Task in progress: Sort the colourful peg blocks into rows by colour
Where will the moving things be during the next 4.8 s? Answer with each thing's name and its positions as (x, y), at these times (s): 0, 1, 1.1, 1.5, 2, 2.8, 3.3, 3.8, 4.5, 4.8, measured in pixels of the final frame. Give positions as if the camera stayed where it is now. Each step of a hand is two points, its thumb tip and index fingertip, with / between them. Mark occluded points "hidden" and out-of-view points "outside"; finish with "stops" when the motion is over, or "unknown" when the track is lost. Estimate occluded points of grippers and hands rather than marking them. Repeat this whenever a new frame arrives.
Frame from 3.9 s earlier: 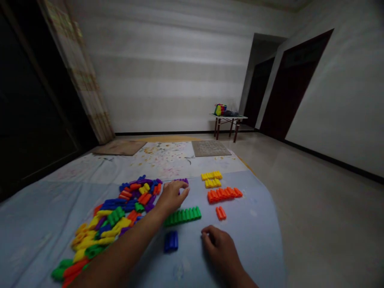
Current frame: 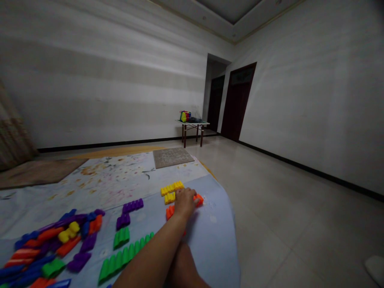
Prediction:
green peg block: (53, 267) (52, 276) (49, 278) (56, 270) (67, 271) (86, 286) (97, 279) (101, 278) stops
blue two-peg block: (60, 285) (60, 285) (60, 285) (60, 285) (60, 285) hidden hidden hidden outside outside
left hand: (199, 198)/(197, 196) (44, 284)/(53, 276) outside/(53, 280) (60, 273)/(64, 259) (73, 276)/(75, 257) outside/(95, 272) outside/(106, 266) (98, 276)/(103, 252) outside outside
right hand: (157, 250)/(152, 251) (162, 260)/(159, 262) stops

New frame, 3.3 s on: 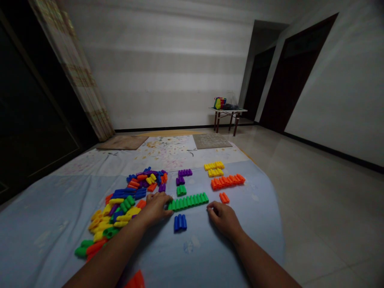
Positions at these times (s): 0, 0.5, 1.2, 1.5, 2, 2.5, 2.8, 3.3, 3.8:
blue two-peg block: hidden hidden (151, 210) (158, 218) (161, 221) (172, 231) (174, 235) (188, 248) (188, 244)
left hand: (172, 212)/(173, 202) (172, 204)/(171, 193) (153, 213)/(154, 205) (155, 223)/(161, 214) (162, 228)/(162, 218) (173, 239)/(181, 224) (173, 246)/(181, 228) (187, 252)/(191, 231) (187, 225)/(190, 222)

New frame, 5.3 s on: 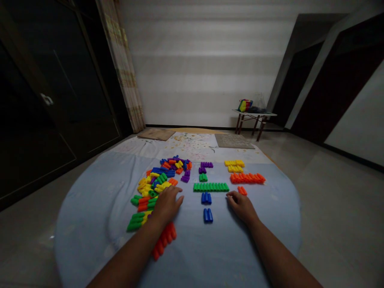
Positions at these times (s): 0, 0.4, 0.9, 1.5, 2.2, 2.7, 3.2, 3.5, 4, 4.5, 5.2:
purple peg block: hidden hidden (185, 197) (184, 199) (196, 161) (198, 163) stops
left hand: (182, 197)/(183, 193) (170, 192)/(172, 189) (186, 190)/(187, 190) (183, 203)/(185, 195) (195, 164)/(196, 160) (198, 165)/(199, 163) (189, 163)/(190, 163) (189, 175)/(192, 169) (186, 173)/(189, 168) unknown

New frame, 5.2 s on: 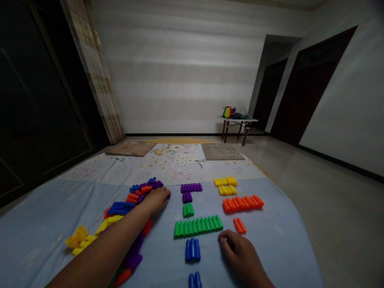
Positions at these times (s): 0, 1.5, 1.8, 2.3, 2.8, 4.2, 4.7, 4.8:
blue two-peg block: hidden (154, 241) (161, 267) (166, 261) (180, 251) (186, 251) stops
orange peg block: hidden hidden hidden hidden (137, 246) (139, 245) (149, 255) (150, 254)
left hand: (168, 200)/(171, 198) (158, 229)/(156, 228) (166, 248)/(163, 243) (160, 269)/(168, 248) (177, 259)/(178, 240) (139, 242)/(148, 232) (153, 256)/(155, 240) (154, 253)/(154, 235)

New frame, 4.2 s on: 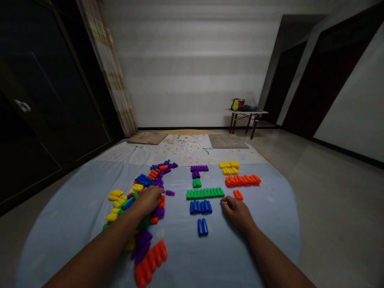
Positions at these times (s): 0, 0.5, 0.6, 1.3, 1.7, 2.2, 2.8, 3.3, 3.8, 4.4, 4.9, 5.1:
orange peg block: (161, 201) (169, 206) (170, 206) (168, 202) (197, 191) (225, 173) (239, 172) (239, 173) (234, 172) (235, 176) stops
left hand: (162, 198)/(167, 194) (172, 206)/(172, 198) (172, 204)/(171, 196) (169, 204)/(169, 196) (196, 196)/(194, 185) (225, 178)/(223, 171) (241, 176)/(241, 172) (242, 177)/(241, 171) (235, 176)/(234, 168) (235, 175)/(233, 168) (189, 173)/(188, 172) (157, 181)/(157, 179)
right hand: (224, 203)/(221, 204) (224, 203)/(221, 203) (224, 203)/(221, 203) (242, 190)/(238, 190) (257, 187)/(253, 188) (253, 189)/(248, 190) (252, 188)/(247, 190) (252, 189)/(247, 190) (252, 189)/(247, 190) (252, 189)/(247, 190) (251, 192)/(248, 192) (250, 193)/(247, 193)

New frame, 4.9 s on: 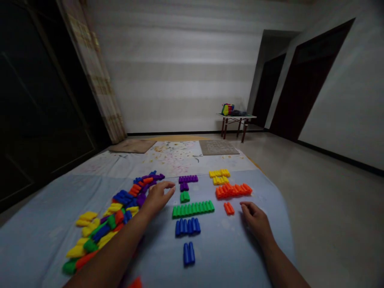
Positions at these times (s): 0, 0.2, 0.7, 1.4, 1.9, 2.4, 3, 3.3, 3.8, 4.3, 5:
yellow peg block: (135, 209) (135, 209) (135, 209) (145, 211) (150, 206) (162, 215) (160, 230) (166, 216) (203, 178) (218, 174) (216, 173)
left hand: (175, 189)/(175, 186) (138, 200)/(139, 196) (128, 211)/(126, 206) (142, 206)/(147, 199) (151, 203)/(153, 203) (159, 218)/(161, 215) (162, 235)/(161, 228) (166, 220)/(169, 208) (203, 183)/(203, 176) (217, 180)/(218, 170) (217, 181)/(216, 174)

